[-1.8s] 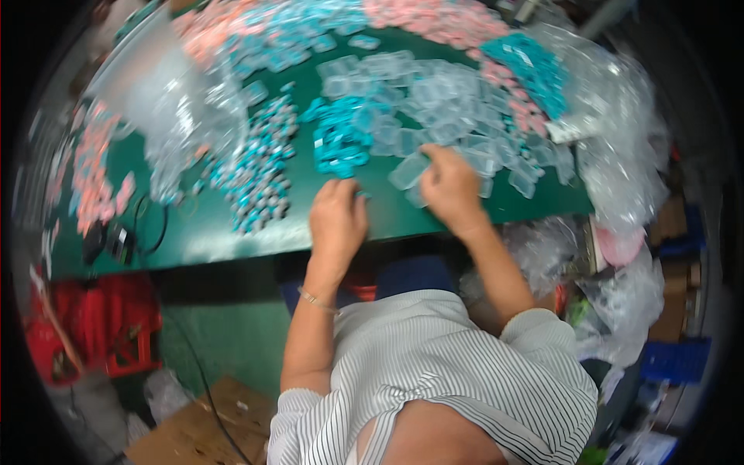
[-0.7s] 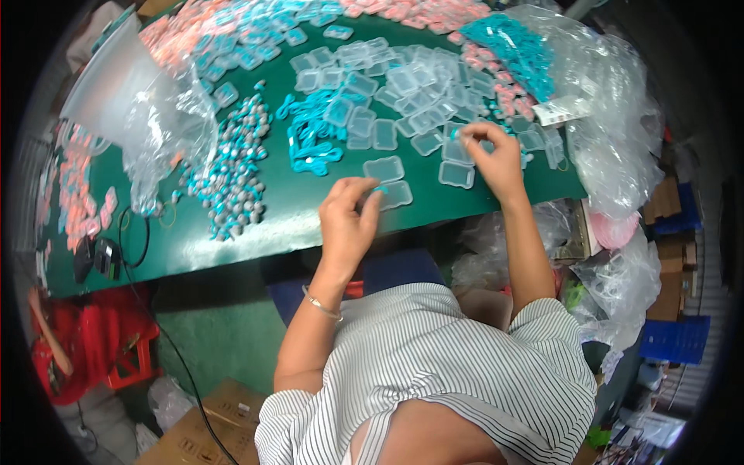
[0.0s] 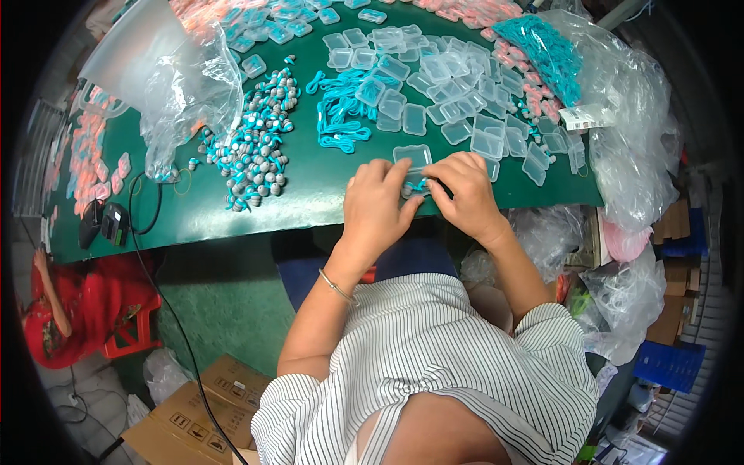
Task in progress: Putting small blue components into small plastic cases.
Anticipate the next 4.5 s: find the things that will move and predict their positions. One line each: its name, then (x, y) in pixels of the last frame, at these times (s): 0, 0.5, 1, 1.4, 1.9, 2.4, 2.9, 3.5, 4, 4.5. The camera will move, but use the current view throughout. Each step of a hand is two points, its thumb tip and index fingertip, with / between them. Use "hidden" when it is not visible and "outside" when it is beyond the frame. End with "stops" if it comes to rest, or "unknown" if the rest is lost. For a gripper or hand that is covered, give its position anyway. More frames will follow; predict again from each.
clear plastic case: (414, 170) (401, 182) (390, 179) (390, 179) (392, 189) (387, 188) (325, 28) (315, 35) stops
clear plastic case: hidden hidden hidden hidden hidden hidden hidden (369, 52) (394, 162) (399, 162)
blue and grey earplug: (409, 188) (398, 195) (392, 196) (391, 197) (390, 198) hidden hidden hidden hidden hidden
blue and grey earplug: (423, 185) (412, 188) (407, 189) (408, 194) (407, 195) hidden hidden hidden hidden hidden
coiled blue cord: (337, 143) (342, 142) (392, 177) (393, 184) (393, 191) hidden hidden hidden hidden hidden
left hand: (414, 196)/(408, 167) (399, 207)/(390, 176) (393, 208)/(382, 176) (392, 207)/(382, 177) (395, 205)/(381, 165) (387, 196)/(379, 181) (368, 173)/(360, 153) (342, 153)/(337, 137) (298, 177)/(293, 162) (313, 174)/(316, 166)
right hand: (430, 185)/(431, 178) (370, 135)/(366, 124) (416, 173)/(406, 166) (413, 175)/(402, 166) (412, 184)/(404, 165) (405, 191)/(397, 175) (325, 35)/(332, 20) (385, 49)/(376, 44) (412, 165)/(409, 154) (518, 145)/(517, 136)

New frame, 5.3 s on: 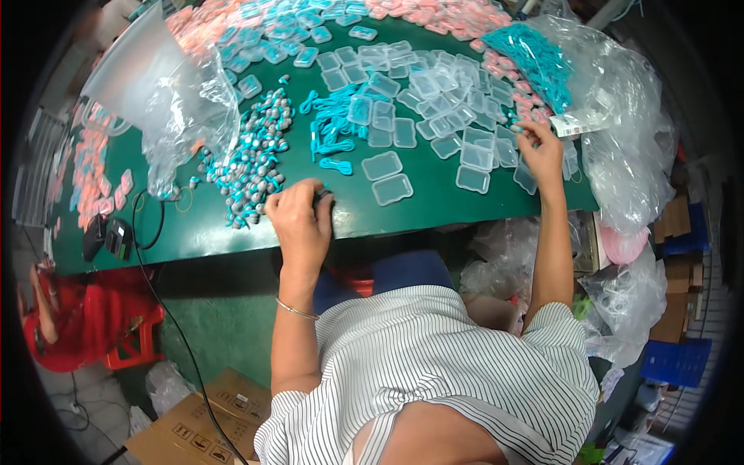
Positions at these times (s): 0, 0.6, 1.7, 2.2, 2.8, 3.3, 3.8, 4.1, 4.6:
blue and grey earplug: (322, 193) (391, 192) (385, 198) (384, 198) hidden hidden hidden hidden hidden
blue and grey earplug: (516, 128) (398, 192) (397, 192) (397, 192) (398, 194) (400, 195) hidden hidden hidden
coiled blue cord: (336, 166) (336, 166) (380, 174) (383, 184) (378, 192) (382, 193) (381, 193) (385, 189) hidden
left hand: (327, 199)/(320, 187) (388, 201)/(385, 189) (389, 211)/(377, 185) (389, 210)/(375, 186) (390, 211)/(375, 185) (390, 209)/(377, 187) (391, 209)/(379, 187) (391, 209)/(373, 175) (387, 198)/(374, 174)
right hand: (518, 138)/(517, 124) (406, 191)/(396, 183) (399, 170)/(392, 162) (405, 178)/(392, 168) (406, 188)/(397, 185) (405, 186)/(396, 176) (405, 184)/(402, 176) (397, 165)/(393, 153) (404, 197)/(395, 175)

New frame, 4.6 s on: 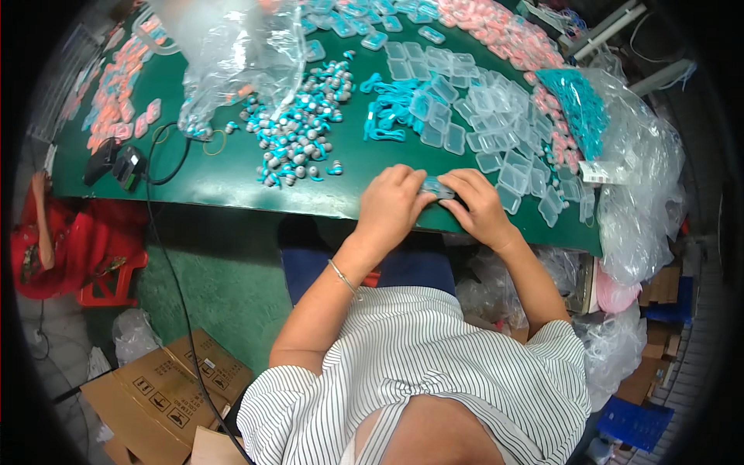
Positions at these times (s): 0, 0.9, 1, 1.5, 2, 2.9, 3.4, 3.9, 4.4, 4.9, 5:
clear plastic case: (437, 188) (415, 139) (412, 87) (414, 38) (409, 37) (409, 37) hidden hidden hidden hidden hidden
clear plastic case: hidden hidden hidden hidden (423, 59) (436, 184) (437, 189) (441, 189) stops
clear plastic case: (398, 60) (398, 60) (398, 60) (398, 60) (403, 57) (414, 54) stops
blue and grey earplug: hidden hidden hidden hidden hidden (385, 178) (391, 181) (396, 184) (437, 200) (441, 204) (443, 204)
left hand: (431, 200)/(427, 173) (418, 164)/(394, 137) (398, 179)/(379, 146) (409, 194)/(407, 187) (406, 192)/(405, 186) (382, 180)/(379, 171) (395, 188)/(386, 177) (390, 187)/(395, 179) (435, 203)/(430, 191) (441, 212)/(434, 204) (443, 212)/(438, 202)
right hand: (447, 203)/(446, 180) (442, 137)/(438, 133) (423, 95)/(421, 84) (416, 47)/(416, 35) (401, 77)/(412, 69) (449, 181)/(445, 178) (444, 196)/(450, 183) (561, 188)/(561, 183) (564, 182)/(564, 179) (453, 209)/(453, 202) (454, 209)/(456, 199)

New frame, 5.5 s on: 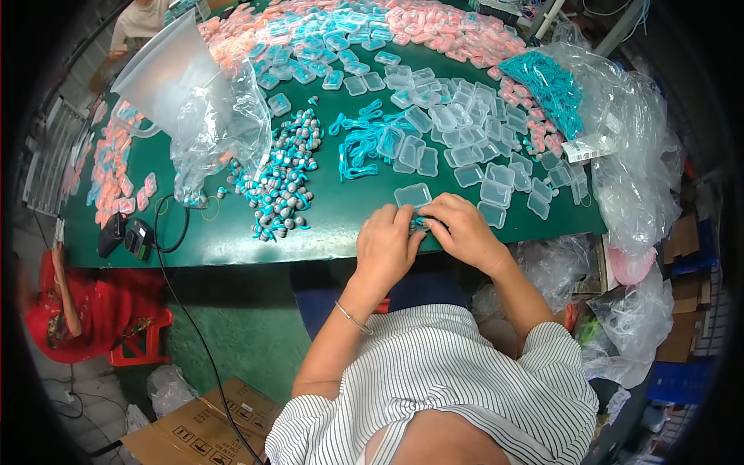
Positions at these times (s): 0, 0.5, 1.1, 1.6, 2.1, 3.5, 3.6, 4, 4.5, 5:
clear plastic case: (415, 205) (410, 212) (408, 214) (409, 212) (407, 212) (419, 220) (417, 223) (409, 87) (354, 69) (354, 69)
clear plastic case: hidden hidden hidden hidden hidden hidden hidden hidden (428, 98) (418, 126)
coiled blue cord: (360, 172) (360, 172) (360, 172) (402, 194) (407, 211) hidden hidden hidden hidden hidden
left hand: (420, 234)/(410, 209) (413, 240)/(402, 213) (414, 243)/(402, 216) (415, 240)/(401, 213) (413, 239)/(399, 213) (414, 231)/(405, 214) (412, 234)/(405, 217) (393, 210)/(382, 190) (397, 215)/(392, 203) (391, 208)/(379, 183)
right hand: (430, 224)/(425, 214) (418, 146)/(413, 136) (371, 153)/(366, 150) (419, 182)/(418, 177) (423, 217)/(420, 206) (425, 230)/(423, 210) (424, 231)/(421, 215) (417, 88)/(416, 82) (426, 112)/(429, 88) (427, 141)/(420, 120)

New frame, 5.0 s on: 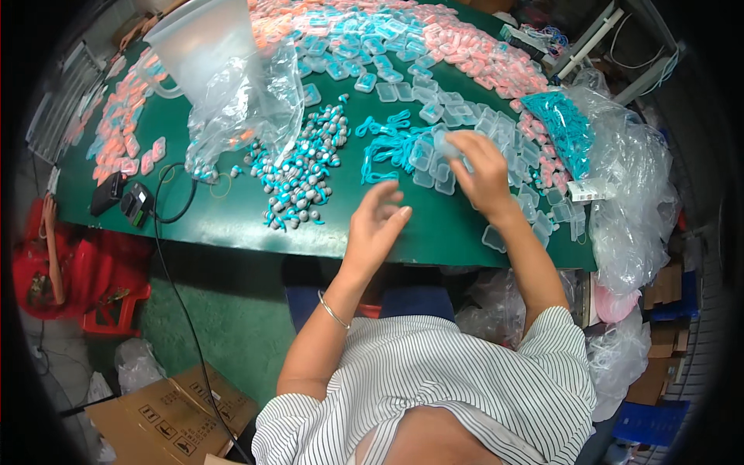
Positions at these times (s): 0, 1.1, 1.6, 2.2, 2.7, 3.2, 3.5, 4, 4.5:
clear plastic case: (446, 143) (414, 233) (418, 248) (415, 235) (405, 216) stops
left hand: (407, 217)/(399, 190) (408, 245)/(405, 206) (414, 254)/(416, 219) (409, 235)/(415, 210) (404, 237)/(391, 196) (401, 238)/(399, 203) (400, 235)/(397, 207) stops
right hand: (452, 159)/(450, 137) (425, 257)/(413, 215) (422, 278)/(404, 233) (419, 261)/(405, 226) (417, 206)/(406, 191) (408, 204)/(396, 195) (384, 162)/(375, 157) (406, 172)/(403, 164) (405, 187)/(399, 177)

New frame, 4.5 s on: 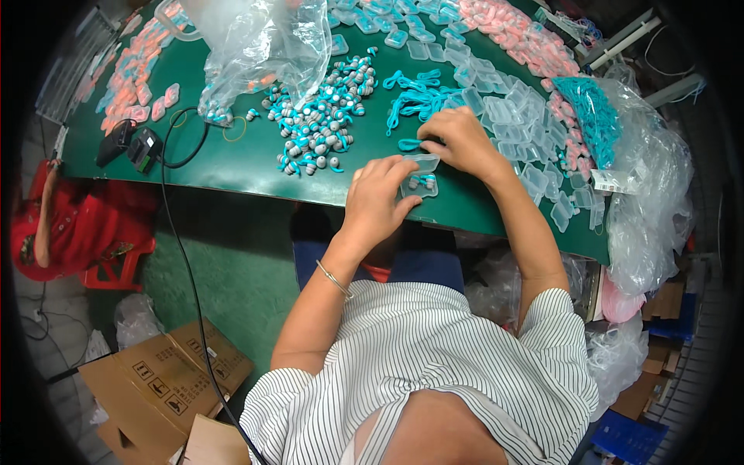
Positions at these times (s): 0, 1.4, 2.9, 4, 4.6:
clear plastic case: (421, 176) (422, 183) (422, 178) (489, 51) (479, 33)
coiled blue cord: (410, 144) (419, 187) (418, 179) hidden hidden
left hand: (415, 200)/(415, 166) (418, 199)/(413, 165) (419, 194)/(413, 167) (427, 181)/(424, 166) (420, 180)/(418, 159)
right hand: (427, 147)/(422, 136) (444, 183)/(434, 164) (437, 189)/(441, 175) (487, 57)/(494, 49) (454, 82)/(466, 54)

